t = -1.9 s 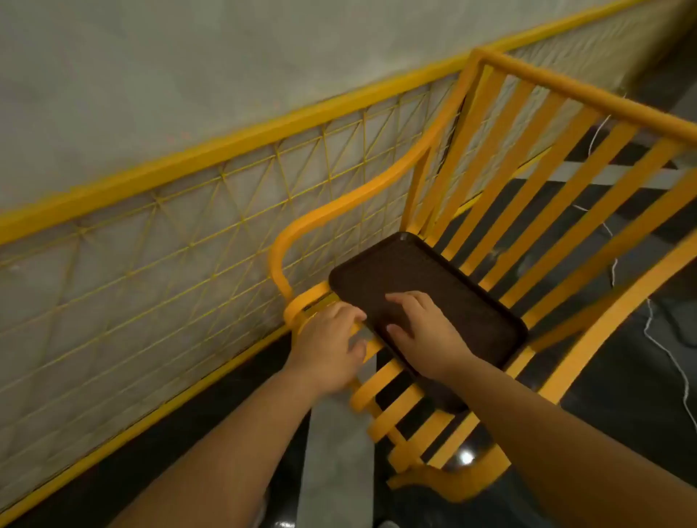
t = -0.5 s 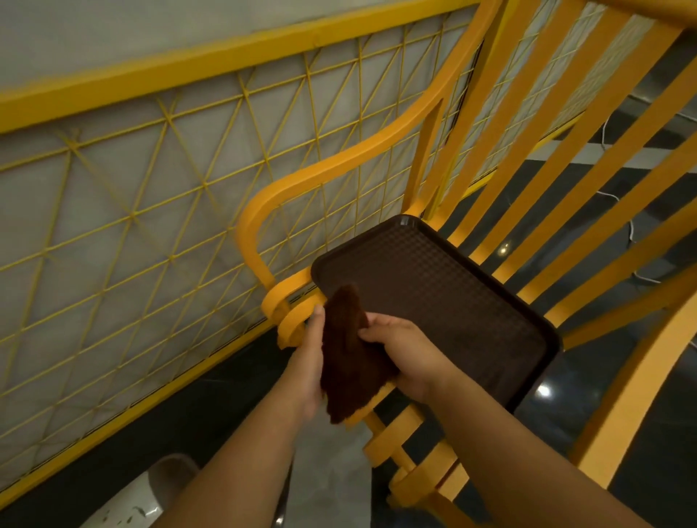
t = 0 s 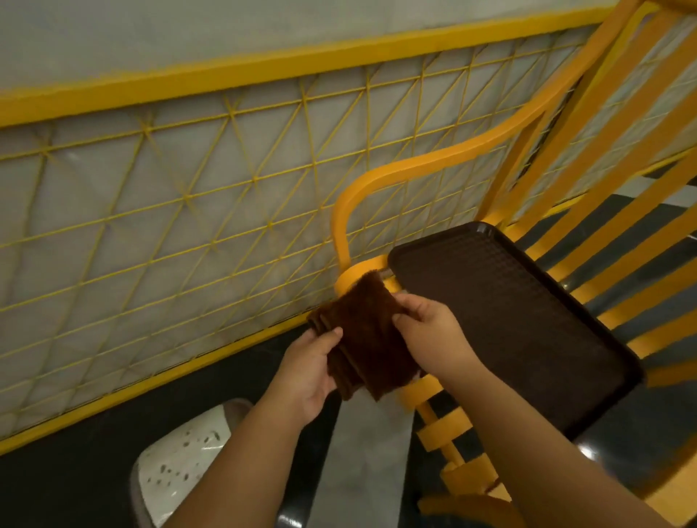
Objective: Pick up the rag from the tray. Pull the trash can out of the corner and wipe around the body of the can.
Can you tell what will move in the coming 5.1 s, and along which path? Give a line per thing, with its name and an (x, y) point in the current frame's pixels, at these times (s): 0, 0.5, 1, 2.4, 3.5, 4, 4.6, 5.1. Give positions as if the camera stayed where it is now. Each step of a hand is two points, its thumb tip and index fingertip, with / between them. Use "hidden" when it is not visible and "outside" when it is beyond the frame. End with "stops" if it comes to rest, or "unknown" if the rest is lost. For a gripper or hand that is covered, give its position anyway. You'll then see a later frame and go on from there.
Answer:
dark brown rag: (365, 335) (277, 414) (251, 527) (299, 505) (313, 520) outside outside outside
beige trash can with stained white swing lid: (187, 463) (187, 463) (187, 463) (209, 484) (243, 473) (242, 472) (258, 463) (260, 465)
left hand: (343, 328)/(349, 317) (207, 391)/(289, 379) (245, 516)/(255, 480) outside outside outside outside outside
right hand: (397, 315)/(374, 299) (278, 397)/(263, 388) (248, 499)/(234, 492) (296, 479)/(298, 463) (306, 489)/(316, 462) outside/(296, 508) outside (328, 527)/(341, 518)

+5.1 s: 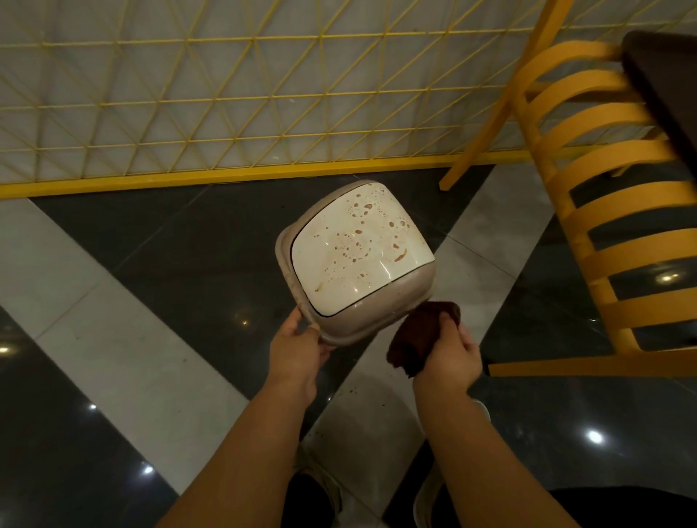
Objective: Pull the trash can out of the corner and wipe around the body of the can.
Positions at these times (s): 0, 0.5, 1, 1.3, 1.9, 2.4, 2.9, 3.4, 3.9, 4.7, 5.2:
dark brown rag: (418, 336) (403, 336) (416, 319) (342, 371) (356, 367) (360, 338) (367, 338) (347, 346) (353, 347) (405, 317) (396, 299)
beige trash can with stained white swing lid: (356, 261) (356, 260) (352, 259) (352, 258) (351, 255) (351, 254) (348, 253) (345, 247) (345, 244) (338, 248) (334, 244)
left hand: (323, 324)/(309, 300) (322, 325)/(308, 300) (321, 324)/(309, 299) (322, 324)/(311, 297) (318, 320)/(309, 297) (319, 318)/(313, 294) (314, 315)/(309, 291) (309, 312)/(300, 289) (312, 311)/(304, 289) (307, 313)/(302, 305) (305, 317)/(297, 308)
right hand: (441, 316)/(452, 316) (419, 307)/(430, 302) (433, 289)/(439, 286) (356, 335)/(363, 327) (367, 332)/(372, 320) (360, 325)/(364, 301) (366, 332)/(362, 309) (361, 318)/(366, 305) (361, 317)/(363, 299) (425, 290)/(437, 277) (417, 273)/(424, 260)

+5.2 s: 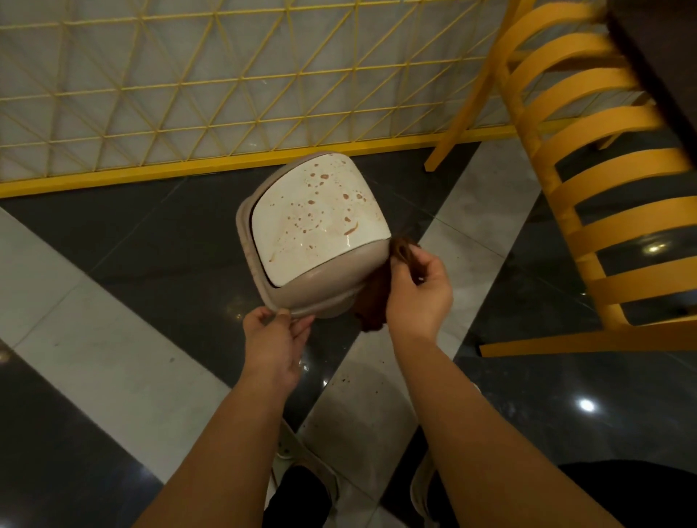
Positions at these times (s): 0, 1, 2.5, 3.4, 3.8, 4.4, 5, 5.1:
dark brown rag: (380, 286) (344, 330) (335, 350) (360, 364) (353, 308) (348, 328) (373, 309) (347, 348)
beige trash can with stained white swing lid: (315, 233) (299, 237) (279, 242) (284, 255) (292, 254) (300, 257) stops
left hand: (288, 311)/(280, 302) (291, 310)/(278, 303) (302, 315)/(290, 307) (273, 316)/(251, 305) (285, 323)/(251, 297) (283, 323)/(263, 290) (274, 319)/(264, 285) (273, 317)/(263, 283)
right hand: (401, 259)/(408, 244) (359, 299)/(364, 286) (340, 311)/(337, 297) (374, 326)/(375, 312) (365, 267)/(369, 258) (362, 289)/(363, 282) (387, 271)/(387, 262) (354, 312)/(352, 298)

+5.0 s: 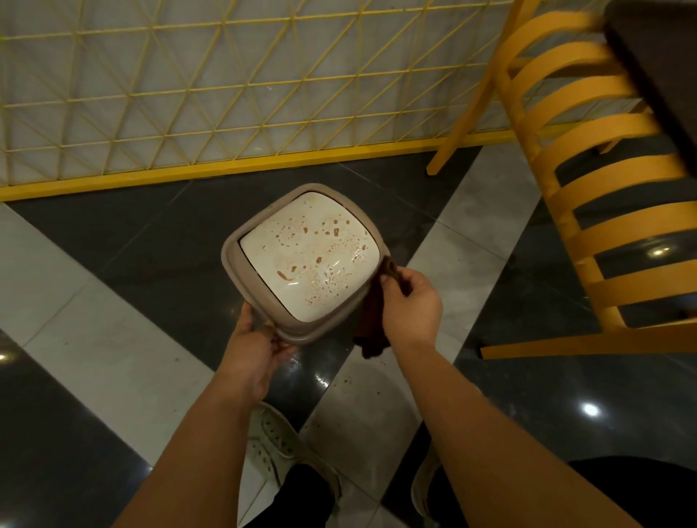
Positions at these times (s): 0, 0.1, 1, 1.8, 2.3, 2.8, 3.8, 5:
dark brown rag: (375, 310) (349, 348) (354, 327) (344, 350) (371, 320) (329, 356) (371, 309) (347, 344)
beige trash can with stained white swing lid: (306, 261) (307, 260) (311, 246) (304, 251) (288, 256) (293, 255) (285, 257) (272, 269)
left hand: (278, 320)/(268, 287) (277, 317)/(268, 285) (315, 321)/(304, 313) (317, 325)/(296, 318) (297, 319)/(282, 311) (303, 322)/(278, 315) (293, 320)/(259, 317) (294, 331)/(278, 323)
right hand: (388, 274)/(388, 265) (356, 313)/(354, 299) (362, 292)/(361, 279) (339, 321)/(331, 307) (380, 285)/(383, 268) (335, 314)/(330, 300) (367, 292)/(358, 275) (343, 319)/(336, 304)

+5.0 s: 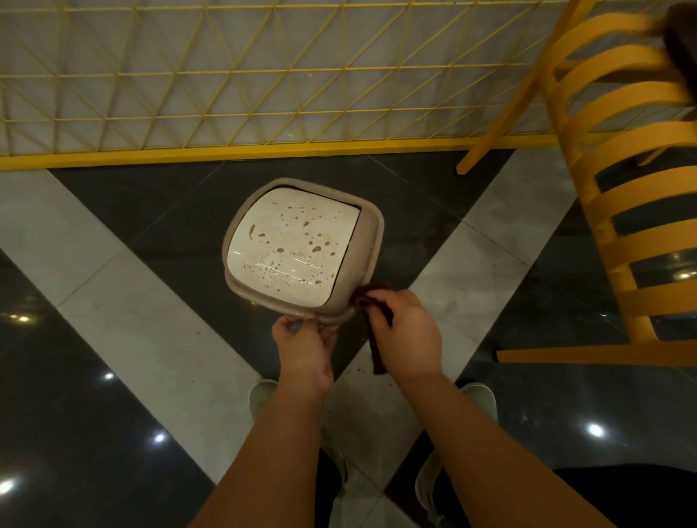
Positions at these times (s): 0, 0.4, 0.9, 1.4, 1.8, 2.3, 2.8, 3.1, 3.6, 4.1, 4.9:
dark brown rag: (370, 330) (349, 331) (342, 347) (354, 328) (374, 282) (365, 276) (373, 277) (354, 344) (379, 295) (386, 275) (391, 329)
right hand: (369, 305)/(363, 290) (364, 294)/(363, 278) (351, 313)/(349, 298) (369, 295)/(367, 282) (390, 246)/(389, 236) (377, 236)/(376, 219) (389, 239)/(385, 230) (364, 301)/(359, 297) (387, 260)/(383, 273) (394, 242)/(396, 247) (409, 297)/(408, 301)

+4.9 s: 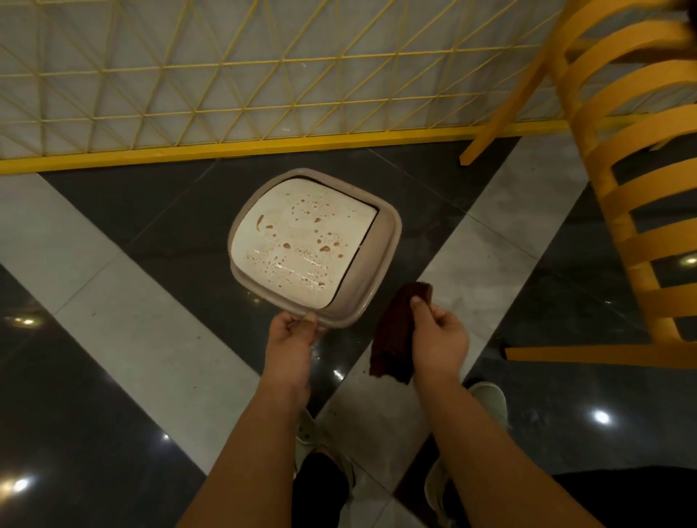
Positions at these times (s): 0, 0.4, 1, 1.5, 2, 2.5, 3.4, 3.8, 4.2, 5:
dark brown rag: (396, 333) (346, 338) (350, 381) (342, 290) (323, 292) (362, 304) (355, 326) (382, 360) (372, 356) (341, 356)
beige trash can with stained white swing lid: (314, 246) (306, 243) (297, 240) (283, 244) (284, 243) (280, 242) (288, 240) (269, 251) (273, 257) (282, 251)
left hand: (317, 312)/(311, 305) (324, 321)/(308, 312) (288, 315)/(270, 306) (314, 309)/(288, 308) (312, 306)/(283, 312) (309, 303)/(281, 304) (310, 307)/(282, 305) (290, 318)/(271, 324) (302, 332)/(289, 323) (292, 325)/(287, 319)
right hand: (414, 300)/(413, 304) (352, 304)/(356, 292) (350, 346)/(347, 338) (342, 262)/(344, 245) (323, 269)/(324, 253) (366, 268)/(365, 258) (348, 294)/(343, 283) (381, 321)/(378, 311) (367, 327)/(364, 312) (343, 331)/(336, 315)

